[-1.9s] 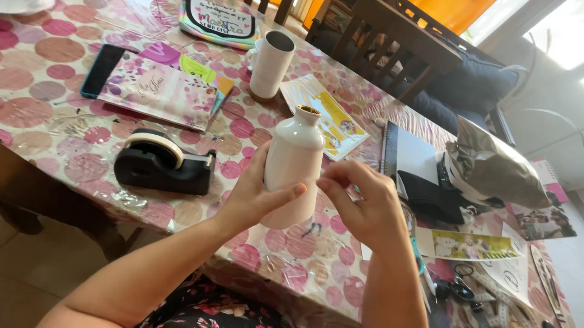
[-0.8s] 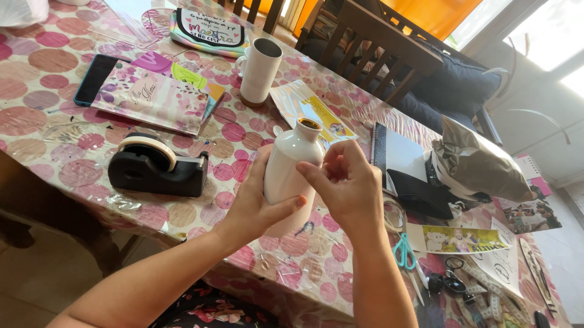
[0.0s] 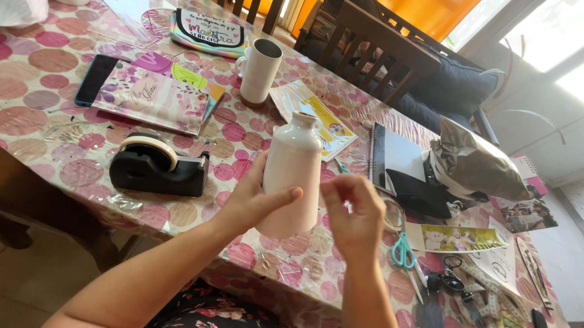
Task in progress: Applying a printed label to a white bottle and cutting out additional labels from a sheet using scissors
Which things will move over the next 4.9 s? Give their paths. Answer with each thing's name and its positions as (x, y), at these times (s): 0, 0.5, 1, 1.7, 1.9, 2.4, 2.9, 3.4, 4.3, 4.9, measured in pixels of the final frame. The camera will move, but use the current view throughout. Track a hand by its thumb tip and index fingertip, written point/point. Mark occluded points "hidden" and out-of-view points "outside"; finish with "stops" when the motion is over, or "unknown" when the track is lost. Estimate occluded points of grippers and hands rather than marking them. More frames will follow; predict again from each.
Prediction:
white bottle: (292, 177) (287, 160) (295, 169) (302, 171) (303, 173) (312, 177) (308, 176) (314, 173) (317, 171) (312, 185)
printed paper label with cat design: (290, 186) (286, 171) (282, 175) (265, 157) (266, 155) (280, 163) (292, 181) (304, 172) (306, 176) (306, 184)
left hand: (303, 195)/(287, 152) (299, 171)/(284, 141) (304, 192)/(291, 158) (310, 195)/(287, 151) (311, 198)/(286, 153) (289, 174)/(277, 144) (286, 179)/(282, 181) (299, 191)/(291, 186) (306, 211)/(288, 167) (292, 210)/(283, 174)
right hand: (322, 182)/(329, 186) (304, 194)/(316, 181) (303, 194)/(319, 169) (291, 208)/(322, 167) (291, 204)/(320, 165) (306, 201)/(327, 166) (298, 202)/(324, 170) (298, 199)/(326, 168) (316, 192)/(327, 173) (326, 195)/(366, 181)

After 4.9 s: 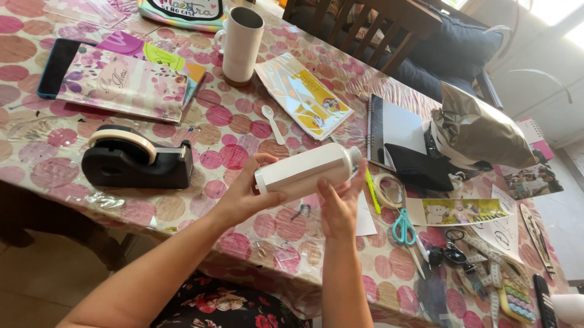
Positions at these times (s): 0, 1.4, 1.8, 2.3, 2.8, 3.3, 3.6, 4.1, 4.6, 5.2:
white bottle: (307, 171) (137, 84) (178, 85) (222, 112) (289, 149) (302, 149) (299, 150) (300, 150) (293, 139) (296, 142)
printed paper label with cat design: (299, 170) (84, 70) (133, 69) (180, 106) (280, 155) (267, 140) (268, 145) (288, 154) (318, 151) (299, 152)
left hand: (286, 201)/(275, 162) (95, 132)/(94, 119) (141, 123)/(130, 116) (212, 159)/(185, 151) (281, 207)/(259, 162) (262, 180)/(224, 158) (274, 192)/(253, 159) (293, 184)/(292, 153) (291, 175)/(288, 149) (296, 180)/(283, 149)
right hand: (322, 181)/(364, 162) (176, 147)/(181, 149) (197, 151)/(199, 155) (252, 145)/(261, 118) (292, 169)/(319, 148) (298, 171)/(333, 152) (292, 173)/(336, 153) (295, 175)/(339, 152) (311, 203)/(312, 175) (293, 204)/(297, 202)

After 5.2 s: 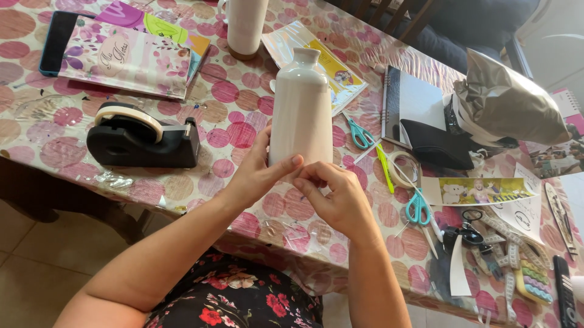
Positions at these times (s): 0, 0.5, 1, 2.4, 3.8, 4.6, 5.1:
white bottle: (300, 117) (301, 115) (298, 116) (329, 140) (322, 150) (297, 142) (290, 137)
printed paper label with cat design: (303, 128) (304, 128) (294, 127) (283, 135) (314, 155) (297, 151) (290, 149)
left hand: (300, 158)/(287, 125) (299, 160)/(285, 124) (296, 165)/(282, 127) (311, 195)/(286, 131) (300, 160)/(303, 135) (293, 153)/(290, 131) (284, 153)/(286, 128)
right hand: (296, 184)/(300, 182) (295, 181)/(301, 181) (296, 188)/(316, 175) (320, 164)/(329, 143) (312, 171)/(318, 150) (319, 173)/(315, 169) (305, 178)/(308, 183)

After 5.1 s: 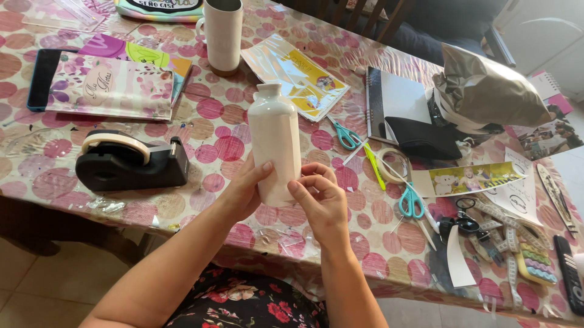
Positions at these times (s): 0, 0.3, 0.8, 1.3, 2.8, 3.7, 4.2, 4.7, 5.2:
white bottle: (275, 146) (272, 146) (273, 140) (268, 142) (255, 165) (245, 210) (244, 213) (248, 217) (250, 216)
printed paper label with cat design: (276, 157) (273, 158) (274, 152) (270, 152) (264, 172) (254, 210) (251, 212) (255, 217) (257, 215)
left hand: (271, 161)/(271, 138) (269, 162)/(274, 141) (258, 154)/(270, 134) (269, 167)/(267, 140) (279, 206)/(267, 175) (231, 239)/(236, 185) (230, 235)/(237, 196) (229, 241)/(242, 205) (230, 237)/(241, 201)
right hand: (291, 183)/(295, 188) (290, 186)/(294, 189) (293, 179)/(296, 183) (292, 179)/(295, 182) (276, 180)/(286, 181) (265, 214)/(273, 213) (271, 218)/(275, 219) (277, 208)/(280, 210) (276, 229)/(282, 230)

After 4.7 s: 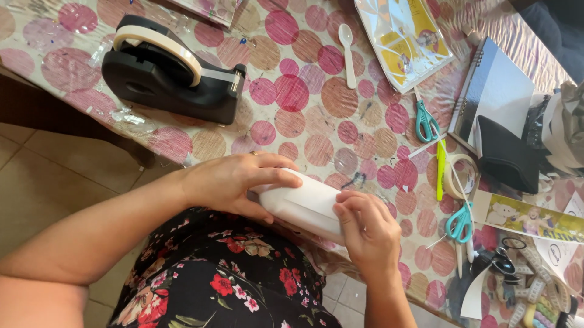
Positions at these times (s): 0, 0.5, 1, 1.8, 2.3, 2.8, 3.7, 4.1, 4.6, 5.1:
white bottle: (301, 202) (303, 199) (304, 199) (308, 201) (308, 199) (308, 198) (312, 199) (318, 202) (323, 203) (322, 204)
printed paper label with cat design: (310, 205) (312, 201) (312, 201) (315, 202) (316, 200) (316, 199) (321, 201) (336, 207) (344, 210) (343, 210)
left hand: (271, 220)/(299, 185) (273, 215)/(299, 180) (283, 223)/(300, 188) (297, 213)/(297, 191) (297, 213)/(298, 190) (297, 212)/(298, 189) (300, 210)/(297, 190) (331, 215)/(344, 195) (333, 217)/(341, 202) (333, 214)/(340, 202)
right hand: (341, 205)/(343, 208) (328, 226)/(334, 229) (331, 216)/(338, 221) (328, 217)/(336, 220) (328, 217)/(335, 219) (329, 215)/(337, 219) (335, 220)/(347, 213) (341, 219)/(349, 217) (348, 235)/(376, 215) (344, 231)/(362, 215)

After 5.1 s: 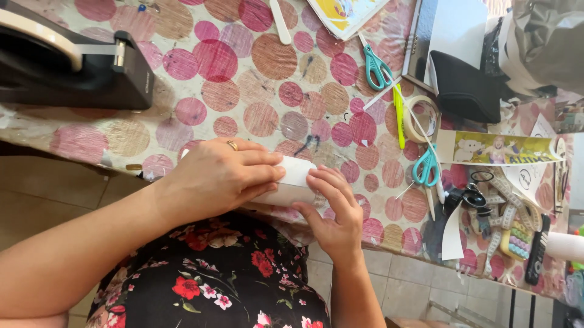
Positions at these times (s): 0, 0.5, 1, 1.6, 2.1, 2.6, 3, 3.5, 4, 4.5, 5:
white bottle: (265, 179) (262, 172) (267, 174) (265, 184) (264, 188) (254, 186) (255, 185) (258, 150) (261, 145) (258, 140) (256, 162)
printed paper label with cat design: (288, 180) (277, 175) (282, 177) (282, 187) (278, 190) (264, 186) (264, 186) (270, 152) (272, 131) (273, 125) (270, 162)
left hand: (275, 186)/(283, 172) (280, 157)/(278, 155) (277, 167)/(273, 160) (276, 191)/(281, 176) (270, 191)/(282, 182) (236, 206)/(240, 171) (235, 201)/(240, 168) (238, 153)/(242, 117) (243, 119)/(242, 108) (239, 112)/(239, 113) (236, 171)/(236, 126)
right hand: (295, 202)/(309, 181) (299, 189)/(309, 154) (296, 187)/(305, 160) (296, 198)/(304, 186) (293, 202)/(299, 191) (293, 203)/(299, 192) (295, 198)/(299, 187) (309, 131)/(304, 130) (301, 124)/(305, 113) (306, 107)/(312, 104) (283, 177)/(293, 141)

